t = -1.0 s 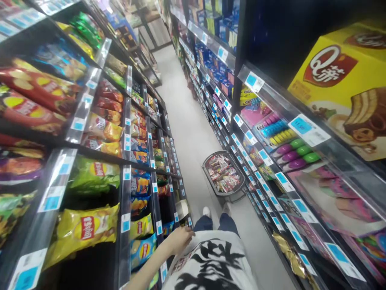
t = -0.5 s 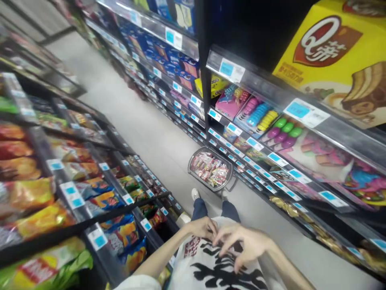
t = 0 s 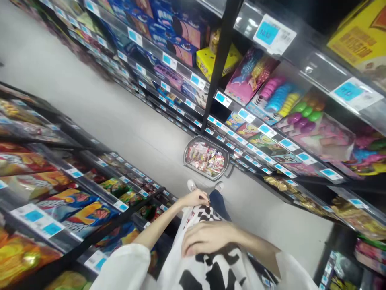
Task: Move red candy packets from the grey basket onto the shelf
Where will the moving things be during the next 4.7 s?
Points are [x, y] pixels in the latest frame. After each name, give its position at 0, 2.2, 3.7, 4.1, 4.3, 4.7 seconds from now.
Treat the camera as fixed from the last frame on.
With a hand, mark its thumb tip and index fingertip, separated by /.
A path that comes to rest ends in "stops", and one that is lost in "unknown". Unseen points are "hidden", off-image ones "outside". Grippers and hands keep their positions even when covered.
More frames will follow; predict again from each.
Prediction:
right hand: [192, 240]/[188, 244] [138, 199]/[142, 202] unknown

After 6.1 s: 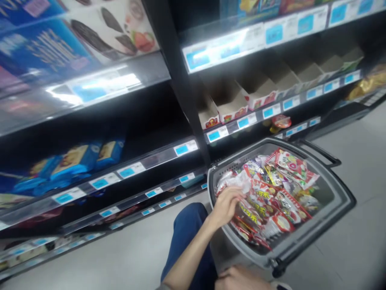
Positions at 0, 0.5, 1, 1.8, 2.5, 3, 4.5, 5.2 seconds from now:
red and white candy packet: [239, 184] [231, 206] [249, 191] [251, 192] [240, 191] [241, 197] [254, 213] [254, 209]
left hand: [238, 198]/[243, 200] [219, 183]/[221, 181] [239, 198]/[239, 183] [244, 211]/[245, 187] [237, 202]/[236, 197] [226, 194]/[221, 209] [239, 221]/[228, 229] [241, 218]/[228, 227]
right hand: outside [231, 221]/[232, 210] [255, 193]/[248, 192] [257, 196]/[250, 196] [255, 191]/[256, 204] [259, 189]/[257, 196] [268, 188]/[278, 207] [268, 187]/[277, 205]

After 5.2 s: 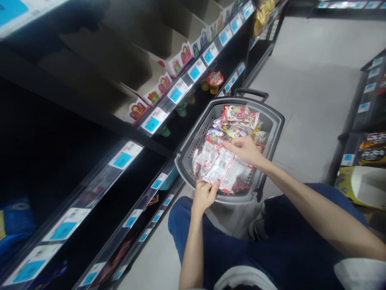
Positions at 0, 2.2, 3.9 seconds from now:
red and white candy packet: [223, 168] [90, 138] [88, 128]
left hand: [217, 182]/[212, 195] [60, 151]/[21, 142] [177, 167]/[179, 162]
right hand: [222, 144]/[236, 154] [199, 194]/[200, 192] [231, 165]/[224, 159]

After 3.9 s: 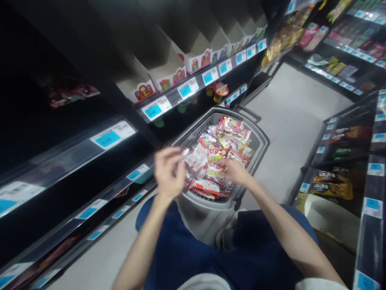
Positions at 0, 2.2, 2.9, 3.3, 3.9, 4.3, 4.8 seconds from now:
red and white candy packet: [196, 159] [189, 155] [185, 166] [184, 164] [188, 165] [187, 161] [199, 160]
left hand: [172, 161]/[173, 156] [178, 172]/[176, 160] [191, 169]/[180, 160] [181, 170]/[177, 162] [168, 175]/[177, 164] [191, 170]/[185, 156] [195, 173]/[201, 165]

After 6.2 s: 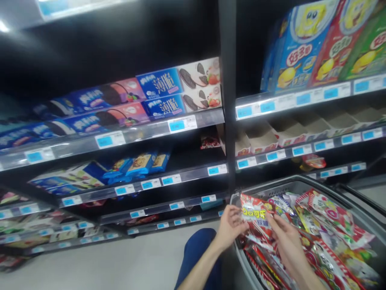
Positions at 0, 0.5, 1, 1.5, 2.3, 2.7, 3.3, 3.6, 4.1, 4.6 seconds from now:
red and white candy packet: [256, 217] [223, 198] [209, 141] stops
red and white candy packet: hidden hidden [264, 219] [264, 219] [264, 219] [264, 219] [266, 220] [258, 213] [254, 201] [267, 206]
left hand: [249, 227]/[240, 211] [219, 212]/[216, 183] [206, 140]/[204, 131] [208, 145]/[208, 139] [205, 140]/[202, 133] [239, 190]/[244, 188] [253, 222]/[260, 225] [251, 209]/[255, 211] [240, 199]/[237, 201] [247, 205]/[244, 207]
right hand: [265, 216]/[265, 215] [266, 221]/[261, 218] [265, 226]/[259, 224] [267, 230]/[261, 229] [278, 234]/[273, 231] [304, 229]/[306, 225] [293, 224]/[293, 221] [285, 219]/[284, 217] [273, 222]/[277, 215] [280, 213]/[280, 217]

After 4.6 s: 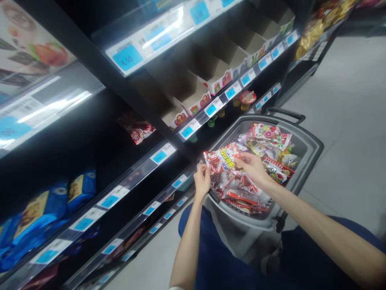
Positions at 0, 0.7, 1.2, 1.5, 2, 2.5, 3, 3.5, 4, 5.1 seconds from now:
red and white candy packet: [223, 159] [231, 158] [227, 164] [229, 163] [226, 164] [213, 167] [210, 169] [229, 164] [224, 173] [129, 127]
left hand: [209, 167]/[208, 170] [217, 173]/[207, 155] [215, 173]/[215, 164] [215, 175]/[215, 165] [215, 174]/[211, 159] [210, 172]/[213, 166] [208, 175]/[211, 168] [218, 182]/[227, 168] [229, 193]/[218, 172] [135, 141]/[114, 123]
right hand: [232, 159]/[235, 160] [243, 153]/[242, 153] [237, 155]/[239, 154] [239, 154]/[240, 153] [237, 162]/[241, 155] [230, 166]/[232, 165] [232, 166]/[234, 166] [226, 173]/[226, 169] [223, 184]/[228, 179] [231, 186]/[229, 184]

